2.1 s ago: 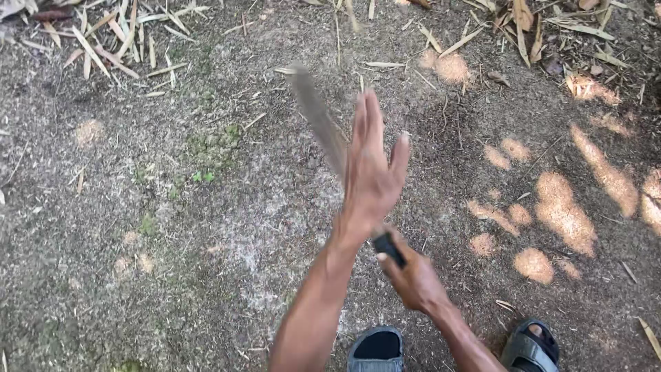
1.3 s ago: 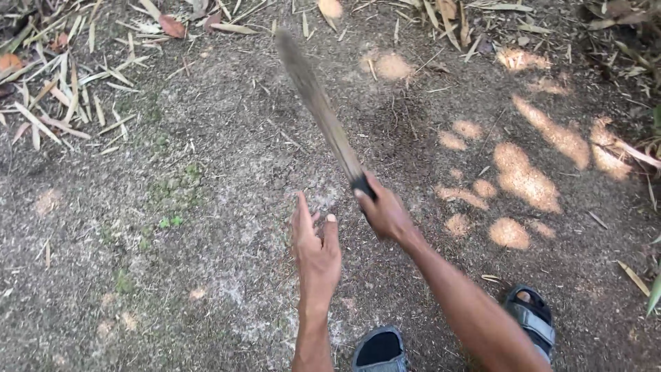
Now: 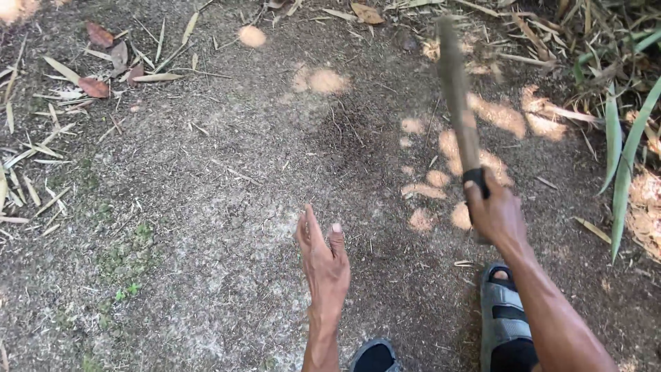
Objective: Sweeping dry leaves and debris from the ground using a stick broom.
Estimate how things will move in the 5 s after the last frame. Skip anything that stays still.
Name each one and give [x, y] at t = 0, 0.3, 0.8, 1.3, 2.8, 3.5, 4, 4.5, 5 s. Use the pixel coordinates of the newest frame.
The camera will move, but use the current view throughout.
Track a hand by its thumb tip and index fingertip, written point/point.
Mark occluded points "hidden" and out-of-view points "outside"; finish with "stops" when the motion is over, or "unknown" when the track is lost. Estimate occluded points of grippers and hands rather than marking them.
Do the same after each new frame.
stick broom with black grip: [464, 124] [356, 179] [483, 152] [401, 114] [311, 52] [585, 115] [578, 129] [569, 148] [489, 88]
left hand: [334, 229]/[306, 207] [344, 228]/[315, 206] [355, 227]/[326, 204] [325, 244]/[295, 222] [328, 212]/[294, 201] [452, 214]/[428, 185] [520, 226]/[500, 181] [525, 270]/[532, 244] [473, 313]/[472, 276]
right hand: [470, 185]/[482, 166] [409, 229]/[412, 206] [489, 220]/[498, 204] [423, 152]/[427, 147] [347, 81]/[344, 84] [597, 126]/[604, 131] unknown

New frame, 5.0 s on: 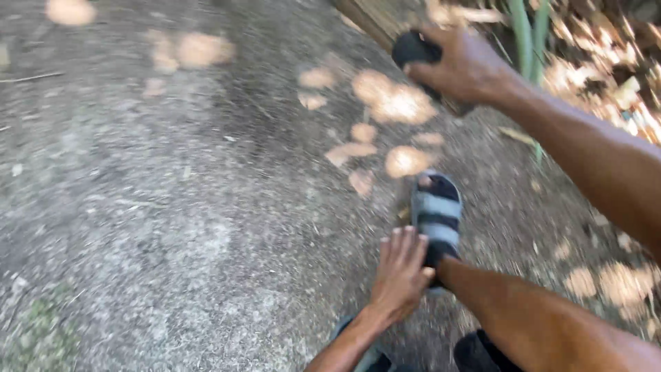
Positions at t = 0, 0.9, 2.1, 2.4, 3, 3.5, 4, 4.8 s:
stick broom with black grip: [380, 23] outside outside [390, 4] outside outside outside outside
left hand: [425, 269]/[417, 232] [127, 144]/[53, 123] [261, 61]/[223, 35] [292, 42]/[261, 9] [293, 23]/outside [276, 68]/[240, 42] [292, 69]/[254, 40] [283, 95]/[225, 53]
right hand: [407, 70]/[408, 36] outside [452, 8]/outside [449, 45]/[441, 41] outside outside [561, 11]/outside outside/[432, 21]

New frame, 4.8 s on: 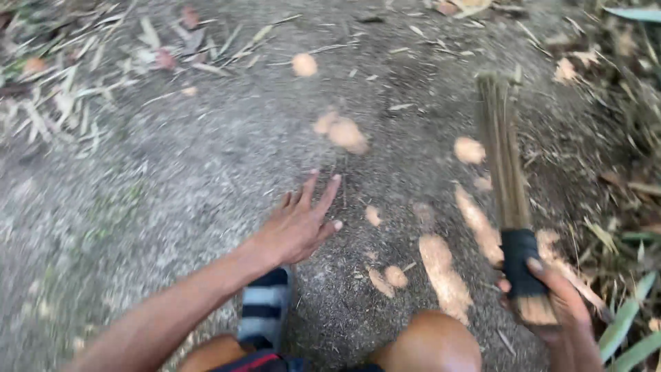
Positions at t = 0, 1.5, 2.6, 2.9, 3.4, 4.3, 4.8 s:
stick broom with black grip: [508, 191] [105, 52] [152, 22] [200, 24] [134, 37] [243, 43] [98, 30]
left hand: [338, 222]/[330, 172] [100, 107]/[85, 81] [87, 109]/[67, 102] [66, 117]/[43, 112] [61, 118]/[40, 115] [76, 130]/[59, 120] [41, 109]/[13, 97]
right hand: [535, 264]/[509, 258] [192, 85]/[216, 78] [171, 71]/[184, 47] [187, 70]/[205, 54] [138, 85]/[162, 64] [211, 72]/[234, 63] [94, 73]/[111, 66]

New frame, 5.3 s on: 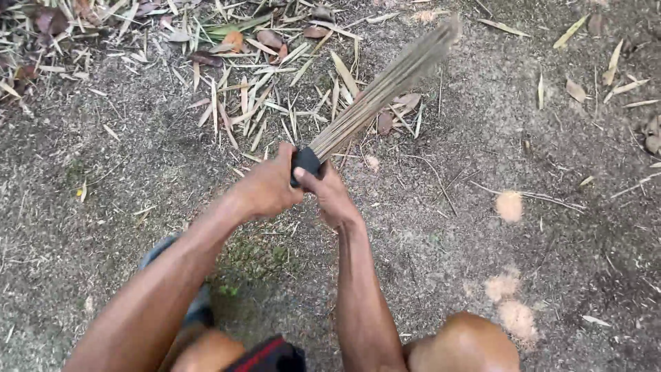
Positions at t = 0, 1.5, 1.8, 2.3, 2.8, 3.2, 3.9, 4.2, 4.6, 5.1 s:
stick broom with black grip: [356, 116] [287, 116] [201, 31] [300, 119] [273, 85] [230, 24] [337, 108] [321, 82] [349, 120] [318, 73]
left hand: [301, 197]/[289, 164] [225, 133]/[247, 119] [172, 92]/[179, 64] [239, 133]/[261, 123] [203, 119]/[227, 101] [189, 53]/[189, 43] [250, 129]/[278, 132] [262, 170]/[290, 189] [253, 131]/[278, 129] [263, 105]/[271, 72]
right hand: [297, 173]/[304, 155] [295, 153]/[320, 151] [311, 174]/[339, 173] [294, 156]/[319, 152] [292, 166]/[317, 162] [288, 170]/[314, 163] [311, 103]/[335, 105] [313, 76]/[326, 80] [335, 117]/[345, 123] [316, 146]/[351, 152]

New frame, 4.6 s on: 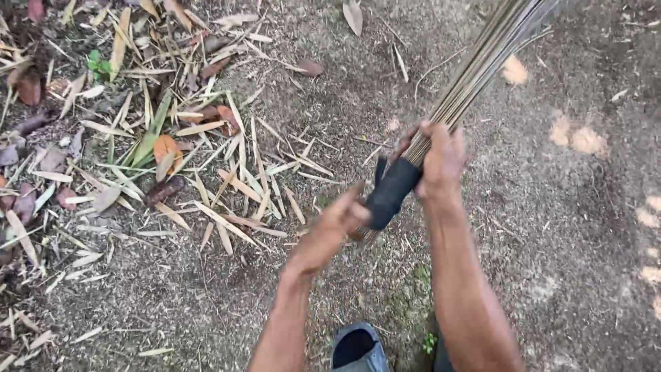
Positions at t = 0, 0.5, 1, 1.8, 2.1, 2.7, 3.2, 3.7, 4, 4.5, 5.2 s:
stick broom with black grip: [446, 116] [311, 104] [259, 113] [283, 218] [133, 274] [272, 276] [88, 322] [237, 213] [259, 277] outside [92, 287]
left hand: [353, 208]/[351, 184] [286, 179]/[264, 144] [245, 195]/[219, 164] [267, 321]/[242, 292] [188, 369]/[138, 360] outside/[221, 353] outside [286, 353]/[234, 331] outside/[216, 360] outside outside/[62, 368]
right hand: [427, 125]/[433, 122] [402, 166]/[423, 143] [378, 184]/[393, 156] [328, 206]/[332, 176] [301, 224]/[301, 189] [337, 187]/[338, 156] [286, 232]/[287, 195] [234, 266]/[240, 226] [288, 211]/[296, 181] [300, 221]/[322, 184] [273, 241]/[283, 194]

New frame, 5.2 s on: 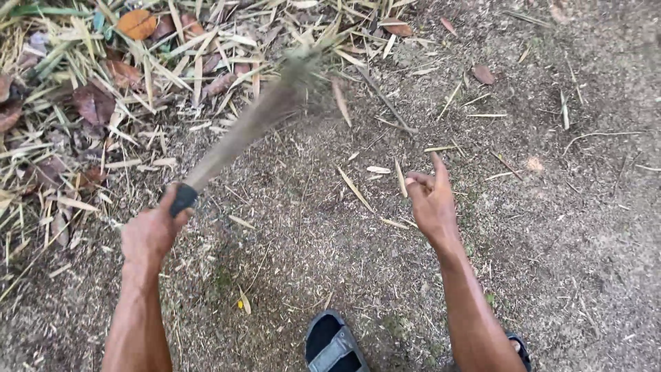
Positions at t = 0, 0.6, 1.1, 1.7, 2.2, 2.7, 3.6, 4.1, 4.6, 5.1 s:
stick broom with black grip: [232, 143] [284, 137] [197, 90] [234, 78] [200, 134] [106, 142] [80, 34] [275, 107] [366, 68] [217, 19]
left hand: [194, 216]/[183, 188] [228, 190]/[222, 160] [186, 169]/[155, 139] [209, 143]/[187, 123] [163, 220]/[139, 188] [118, 223]/[80, 204] [104, 106]/[63, 82] [232, 167]/[229, 138] [321, 120]/[314, 83] [214, 96]/[188, 58]
right hand: [411, 183]/[437, 152] [391, 189]/[413, 158] [390, 196]/[412, 170] [399, 194]/[419, 166] [390, 198]/[410, 169] [396, 199]/[416, 169] [428, 209]/[453, 184] [401, 203]/[420, 173] [434, 215]/[457, 188] [474, 231]/[497, 209]

